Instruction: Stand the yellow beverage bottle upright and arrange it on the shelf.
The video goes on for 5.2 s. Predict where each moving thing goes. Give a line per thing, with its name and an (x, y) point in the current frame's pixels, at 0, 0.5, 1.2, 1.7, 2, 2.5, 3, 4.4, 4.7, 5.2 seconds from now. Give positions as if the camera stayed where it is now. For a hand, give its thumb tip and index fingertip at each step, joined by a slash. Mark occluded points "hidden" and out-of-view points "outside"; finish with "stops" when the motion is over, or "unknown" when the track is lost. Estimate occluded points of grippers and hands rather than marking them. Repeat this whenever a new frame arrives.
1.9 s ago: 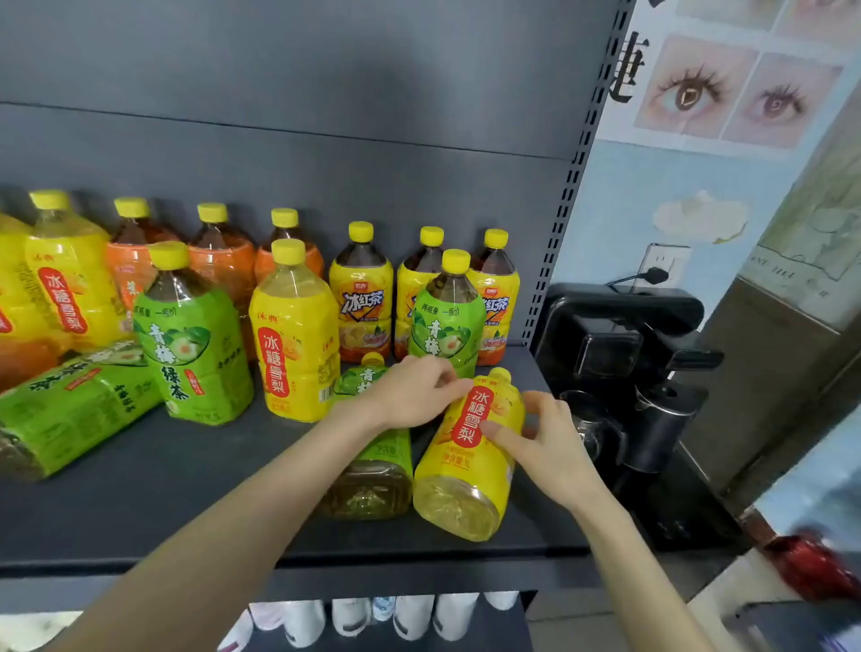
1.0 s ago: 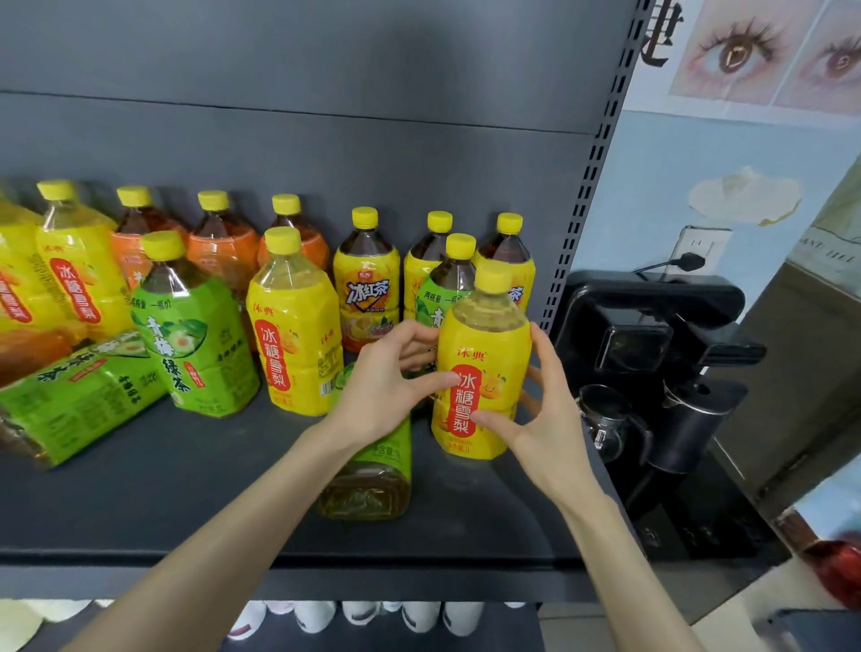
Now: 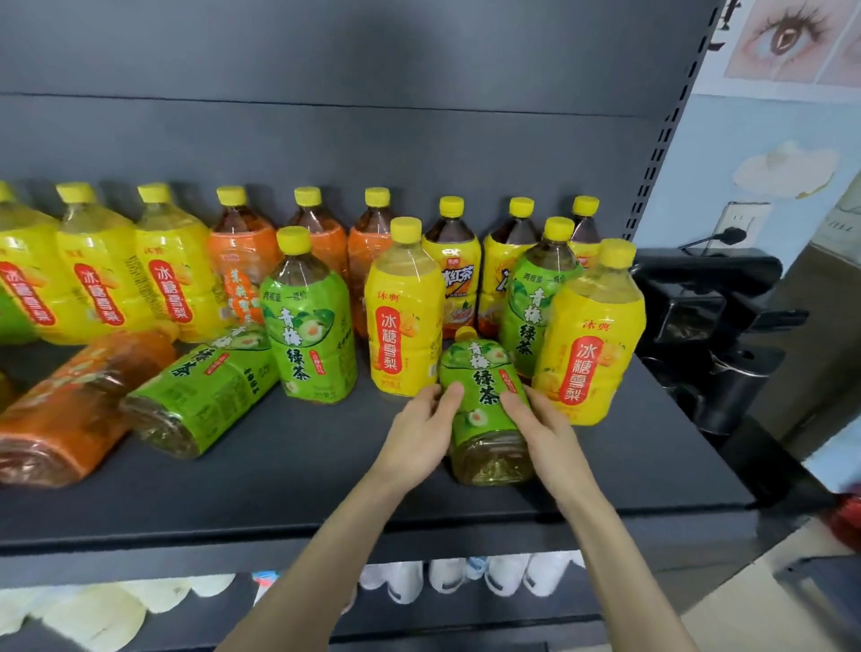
green plum tea bottle: (482, 406) (487, 371) (494, 361) stops
green plum tea bottle: (209, 387) (209, 387) (209, 387) (209, 387) (209, 387) (200, 386) (190, 357) (201, 338) stops
orange jasmine tea bottle: (81, 403) (81, 403) (81, 403) (81, 403) (81, 403) (81, 403) (81, 403) (84, 405) (98, 402) (70, 328)
left hand: (462, 377)/(455, 383) (463, 367)/(452, 345) (424, 399)/(432, 392) (222, 394)/(228, 389) (138, 375)/(139, 359) (187, 339)/(198, 352) (165, 328)/(174, 302) (53, 344)/(56, 347) (82, 339)/(85, 362) (34, 309)/(49, 268)
right hand: (497, 391)/(491, 379) (482, 429)/(521, 359) (504, 420)/(513, 388) (357, 404)/(346, 394) (244, 395)/(236, 387) (159, 375)/(243, 369) (186, 408)/(229, 334) (62, 384)/(119, 359) (32, 377)/(135, 367) (42, 368)/(110, 301)

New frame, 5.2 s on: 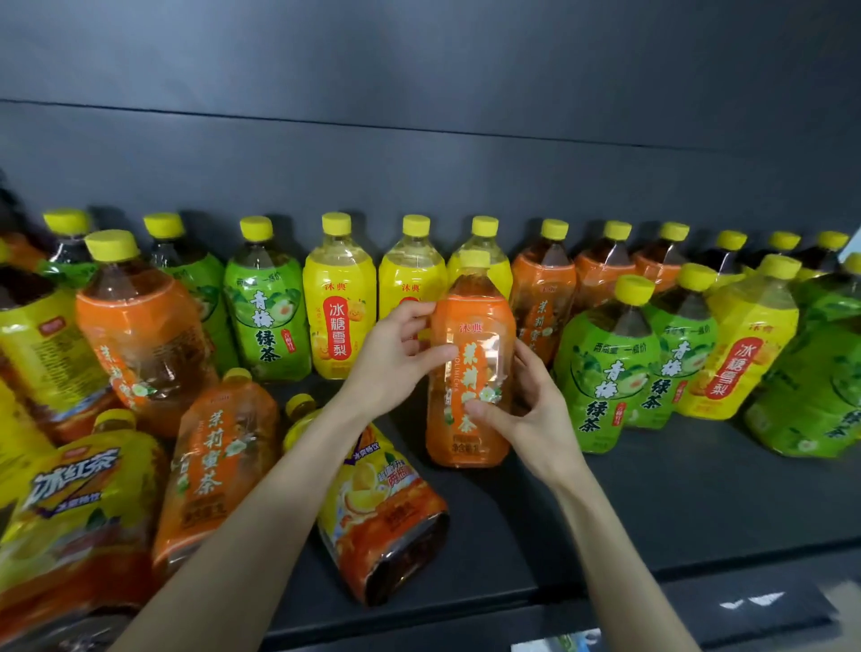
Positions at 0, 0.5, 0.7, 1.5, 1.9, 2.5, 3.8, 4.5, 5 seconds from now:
orange jasmine tea bottle: (471, 366) (475, 349) (472, 342) stops
iced black tea bottle: (370, 500) (370, 500) (370, 500) (371, 504) (436, 461) (490, 391) (540, 395) stops
orange jasmine tea bottle: (218, 468) (218, 468) (218, 468) (218, 468) (218, 468) (218, 468) (218, 481) (298, 378) (311, 369)
left hand: (458, 347)/(439, 304) (457, 355)/(435, 297) (416, 355)/(408, 333) (326, 507)/(323, 487) (415, 489)/(406, 442) (479, 430)/(453, 378) (202, 420)/(178, 430) (268, 389)/(266, 331) (262, 403)/(270, 358)
right hand: (464, 408)/(503, 337) (463, 399)/(513, 327) (492, 403)/(506, 372) (409, 536)/(399, 499) (469, 562)/(485, 469) (508, 483)/(537, 411) (215, 474)/(236, 452) (292, 453)/(359, 367) (323, 438)/(374, 371)

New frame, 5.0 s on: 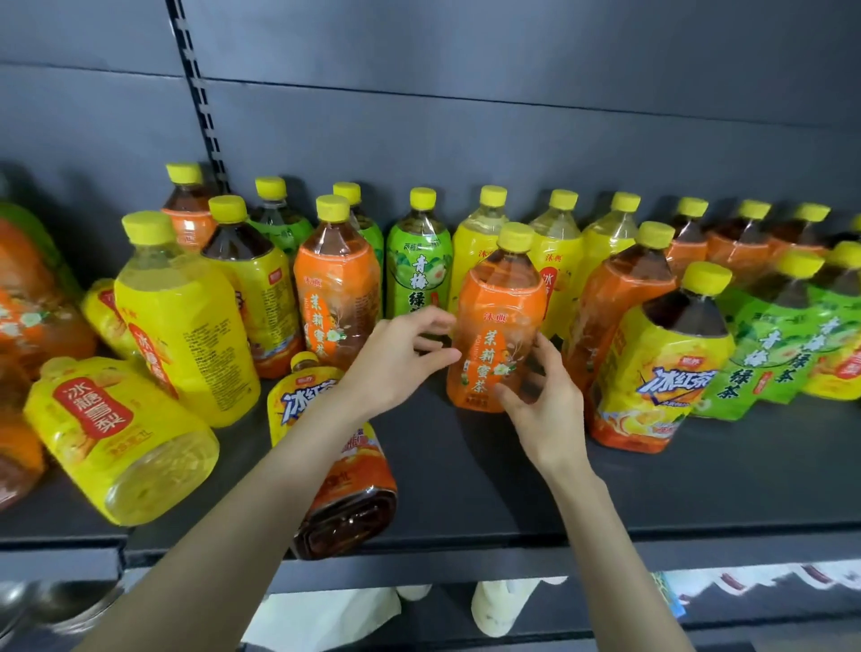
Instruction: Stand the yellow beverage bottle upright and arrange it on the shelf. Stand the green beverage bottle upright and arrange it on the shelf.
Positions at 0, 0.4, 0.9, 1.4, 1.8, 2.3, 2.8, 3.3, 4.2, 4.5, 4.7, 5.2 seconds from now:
iced black tea bottle: (336, 464) (335, 456) (309, 458) (389, 369) (406, 351) (398, 353) stops
yellow pear drink bottle: (118, 437) (118, 437) (118, 437) (118, 437) (118, 437) (118, 437) (149, 433) (133, 436) (179, 398) (245, 372) (257, 362) (252, 363)
left hand: (459, 348)/(457, 312) (312, 409)/(300, 390) (290, 439)/(294, 427) (368, 391)/(357, 353) (379, 390)/(370, 342) (241, 408)/(249, 398) (36, 378)/(26, 357) (52, 367)/(47, 351) (132, 394)/(130, 289) (185, 373)/(181, 317) (193, 367)/(188, 312) (46, 375)/(64, 367)
right hand: (490, 386)/(534, 331) (414, 429)/(419, 414) (350, 477)/(342, 451) (410, 445)/(435, 381) (414, 423)/(443, 367) (357, 422)/(355, 410) (134, 413)/(169, 400) (67, 436)/(144, 396) (145, 470)/(217, 416) (203, 441)/(289, 396) (226, 428)/(304, 386) (162, 444)/(184, 426)

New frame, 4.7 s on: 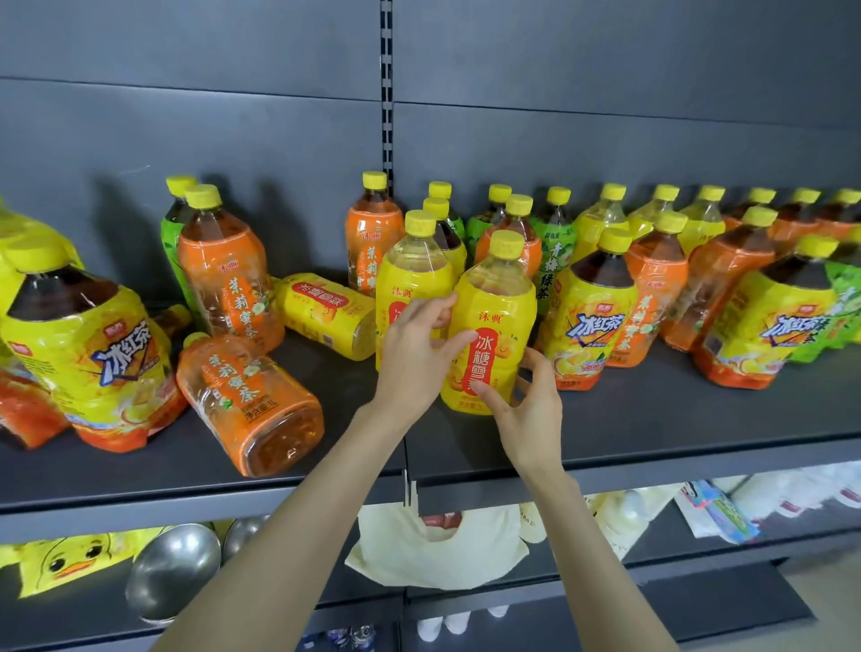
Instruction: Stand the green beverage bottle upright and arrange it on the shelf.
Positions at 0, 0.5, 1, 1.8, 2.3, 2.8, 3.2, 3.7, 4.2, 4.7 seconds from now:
yellow pear drink bottle: (326, 313) (326, 313) (326, 313) (301, 322) (310, 324) (310, 282) (313, 278) (304, 269) stops
orange jasmine tea bottle: (249, 402) (249, 402) (249, 402) (249, 402) (249, 402) (249, 402) (249, 402) (249, 402) (242, 412) (275, 364)
left hand: (472, 327)/(452, 287) (368, 338)/(372, 334) (267, 301)/(268, 300) (272, 299)/(276, 307) (299, 297)/(293, 316) (291, 296)/(276, 257) (290, 297)/(276, 275) (251, 320)/(254, 306) (197, 399)/(194, 400) (261, 358)/(236, 337)
right hand: (472, 378)/(515, 346) (446, 389)/(450, 377) (315, 318)/(325, 305) (296, 320)/(329, 320) (310, 331)/(342, 315) (300, 337)/(346, 296) (308, 338)/(349, 293) (306, 340)/(321, 329) (279, 391)/(284, 393) (322, 397)/(331, 360)

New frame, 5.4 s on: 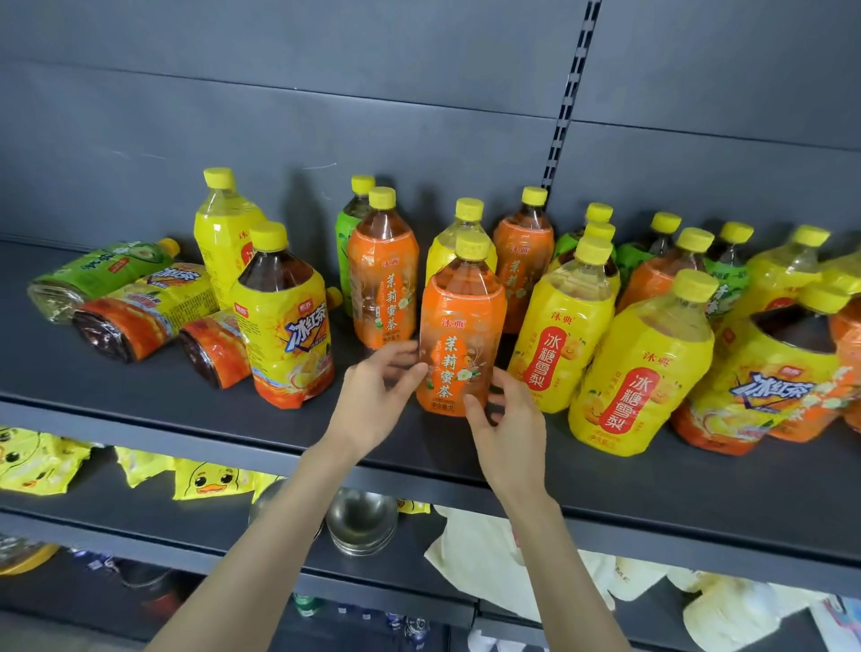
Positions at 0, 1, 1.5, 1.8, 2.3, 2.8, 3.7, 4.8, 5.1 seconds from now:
orange jasmine tea bottle: (460, 329) (481, 353) stops
iced black tea bottle: (282, 320) (306, 321) (352, 311) stops
iced black tea bottle: (218, 347) (248, 327) (261, 340) (247, 348) (256, 297) (258, 286) stops
iced black tea bottle: (145, 309) (145, 309) (145, 309) (145, 309) (145, 309) (145, 309) (158, 311) (162, 250) (164, 247)
left hand: (423, 363)/(418, 337) (224, 309)/(221, 304) (243, 316)/(257, 338) (206, 326)/(241, 347) (217, 339)/(230, 302) (206, 327)/(214, 312) (152, 256)/(162, 247) (104, 238)/(110, 214) (104, 250)/(106, 265)
right hand: (465, 393)/(490, 366) (270, 341)/(335, 314) (310, 334)/(376, 327) (243, 334)/(287, 337) (248, 340)/(282, 288) (256, 338)/(276, 314) (146, 289)/(196, 293) (149, 293)/(192, 253) (143, 288)/(197, 253)

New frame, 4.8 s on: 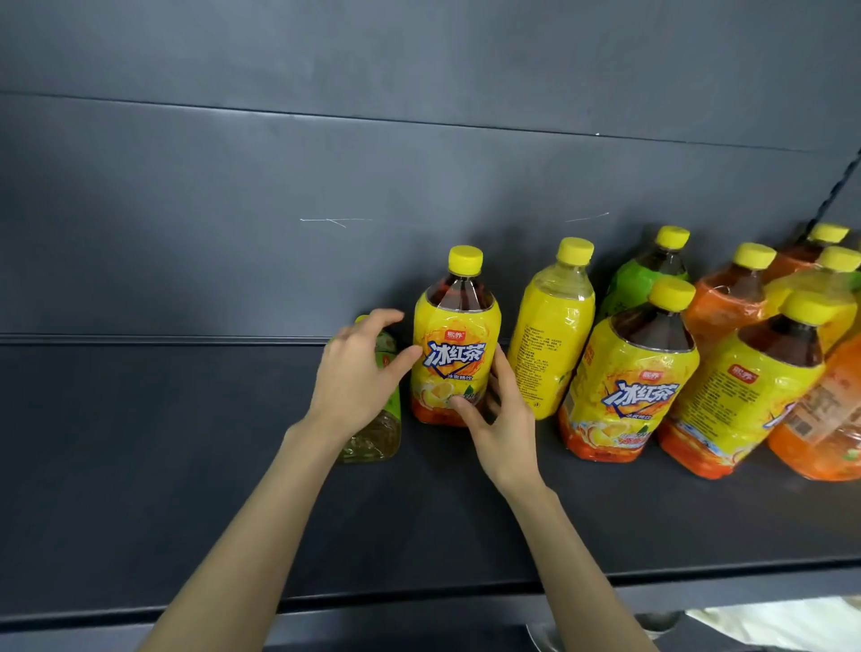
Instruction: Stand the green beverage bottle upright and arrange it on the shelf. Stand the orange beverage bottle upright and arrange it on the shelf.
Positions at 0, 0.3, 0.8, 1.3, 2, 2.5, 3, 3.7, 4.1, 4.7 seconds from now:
iced black tea bottle: (630, 376) (630, 376) (630, 376) (630, 376) (630, 376) (630, 376) (624, 376) (611, 411) (633, 438) outside
iced black tea bottle: (453, 343) (453, 338) (450, 335) (448, 334) (448, 334) (448, 334) (453, 340) (532, 416) (532, 433) outside
green plum tea bottle: (373, 410) (356, 390) (356, 388) (352, 382) (355, 356) (349, 356) (349, 356) (349, 356) (349, 356) hidden
left hand: (418, 343)/(400, 308) (374, 353)/(338, 366) (371, 361)/(351, 368) (336, 387)/(331, 350) (340, 401)/(316, 364) (427, 382)/(424, 365) (481, 277)/(423, 260) (580, 383)/(520, 344) (582, 444)/(533, 421) outside
right hand: (450, 399)/(493, 340) (436, 393)/(489, 339) (438, 397)/(485, 357) (374, 436)/(394, 375) (381, 417)/(399, 362) (519, 396)/(517, 383) (630, 366)/(694, 332) (625, 431)/(637, 376) (672, 445)/(657, 400) outside

